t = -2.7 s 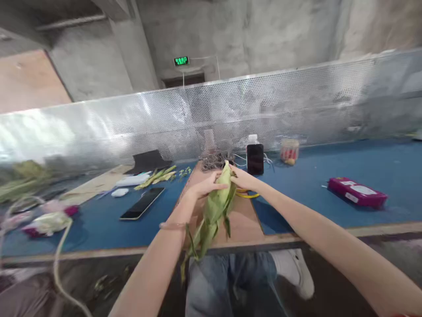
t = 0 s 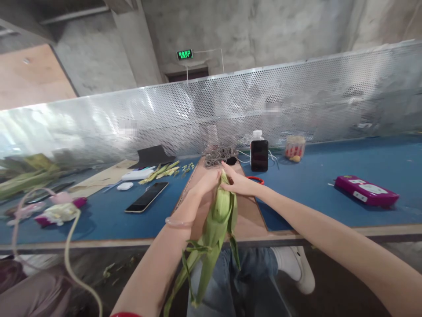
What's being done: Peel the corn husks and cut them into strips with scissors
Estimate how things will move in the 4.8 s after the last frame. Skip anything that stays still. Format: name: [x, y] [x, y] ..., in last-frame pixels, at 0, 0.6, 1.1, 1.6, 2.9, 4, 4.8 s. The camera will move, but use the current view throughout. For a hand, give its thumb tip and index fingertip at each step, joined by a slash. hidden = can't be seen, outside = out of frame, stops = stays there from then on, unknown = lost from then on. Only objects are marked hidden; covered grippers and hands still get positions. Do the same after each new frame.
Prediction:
bundle of green corn husks: [215, 225] [222, 221] [208, 216] [208, 210] [227, 226] [227, 230] [225, 223]

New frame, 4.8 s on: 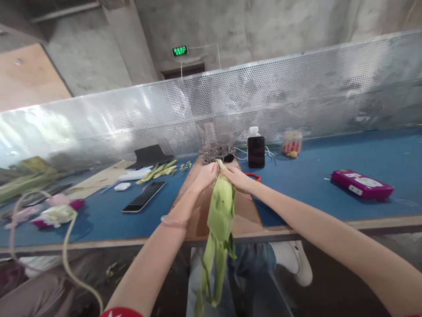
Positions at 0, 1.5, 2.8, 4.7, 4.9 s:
bundle of green corn husks: [221, 220] [217, 220] [235, 221] [252, 223] [260, 219]

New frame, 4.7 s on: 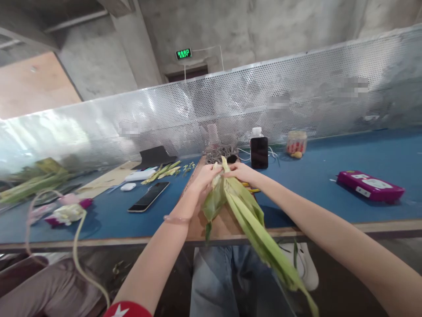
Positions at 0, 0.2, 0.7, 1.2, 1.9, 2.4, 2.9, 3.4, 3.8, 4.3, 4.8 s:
bundle of green corn husks: [256, 225] [263, 221] [266, 212] [270, 227] [277, 214] [278, 218] [275, 219] [265, 221] [270, 222] [267, 226] [257, 224]
single broad corn husk leaf: [214, 200] [212, 199] [206, 194] [209, 200] [208, 194] [210, 194] [214, 194] [215, 192] [215, 193] [214, 196] [225, 194]
right hand: [224, 177]/[224, 176] [226, 175]/[223, 173] [229, 171]/[223, 171] [224, 178]/[222, 171] [236, 167]/[223, 162] [229, 171]/[224, 160] [229, 167]/[228, 158] [226, 165]/[227, 156] [230, 164]/[226, 157] [230, 168]/[225, 160] [236, 164]/[230, 161]

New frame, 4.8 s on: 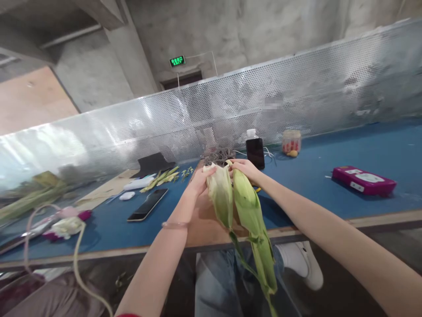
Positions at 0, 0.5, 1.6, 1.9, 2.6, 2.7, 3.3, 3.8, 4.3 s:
bundle of green corn husks: [255, 225] [253, 219] [293, 200] [278, 211] [270, 228] [269, 229] [272, 223] [273, 221] [274, 210]
single broad corn husk leaf: [222, 197] [221, 193] [193, 176] hidden hidden hidden [226, 180] stops
thin corn husk strip: hidden [229, 163] [248, 146] [242, 168] [231, 207] [215, 192] [215, 190] [214, 187] [185, 168]
left hand: [217, 168]/[219, 169] [214, 168]/[213, 168] [180, 170]/[179, 170] unknown
right hand: [231, 166]/[225, 164] [237, 162]/[233, 160] [273, 134]/[265, 134] [242, 155]/[234, 149] [228, 175]/[222, 165] [227, 175]/[222, 165] [230, 170]/[222, 162] [237, 161]/[229, 154] [241, 160]/[235, 155]

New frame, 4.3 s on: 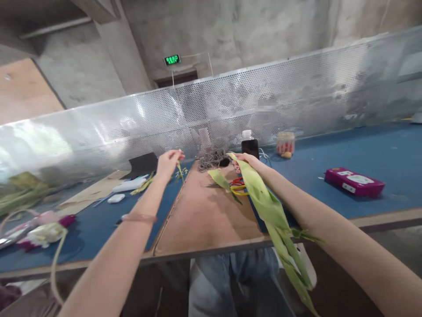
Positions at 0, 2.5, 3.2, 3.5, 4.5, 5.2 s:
bundle of green corn husks: [272, 214] [318, 175] [301, 176] stops
single broad corn husk leaf: [221, 180] [221, 180] [215, 180] [218, 189] [223, 169] [232, 162]
left hand: [181, 152]/[184, 154] [176, 166]/[173, 162] [208, 170]/[202, 168] [213, 175]/[207, 171] [217, 175]/[213, 166] [219, 176]/[215, 167]
right hand: [238, 161]/[231, 156] [274, 169]/[265, 169] [214, 187]/[209, 189] [221, 179]/[219, 171] [225, 173]/[228, 160] [221, 182]/[218, 167]

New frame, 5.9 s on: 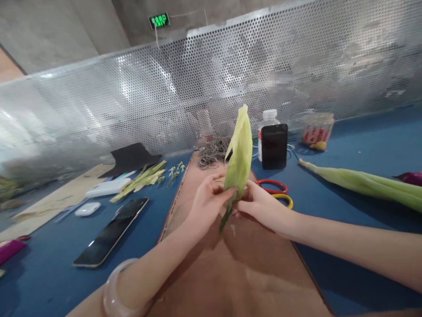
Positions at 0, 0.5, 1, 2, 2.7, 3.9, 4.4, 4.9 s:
single broad corn husk leaf: [239, 156] [224, 171] [211, 166] [224, 168] [221, 159] [216, 155] [220, 154] [216, 150]
red and yellow handled scissors: [272, 193] [272, 193] [272, 193] [261, 200] [257, 198] [259, 202] [257, 197] [256, 195]
left hand: [236, 188]/[228, 174] [229, 186]/[225, 173] [217, 177]/[210, 166] [222, 178]/[218, 162] [214, 180]/[225, 172] [220, 181]/[215, 169] [217, 180]/[212, 166] [215, 179]/[209, 163]
right hand: [233, 206]/[228, 186] [233, 185]/[227, 182] [239, 173]/[232, 176] [250, 188]/[257, 193] [273, 201]/[266, 195] [279, 207]/[268, 200] [271, 202]/[267, 199] [271, 197]/[258, 189]

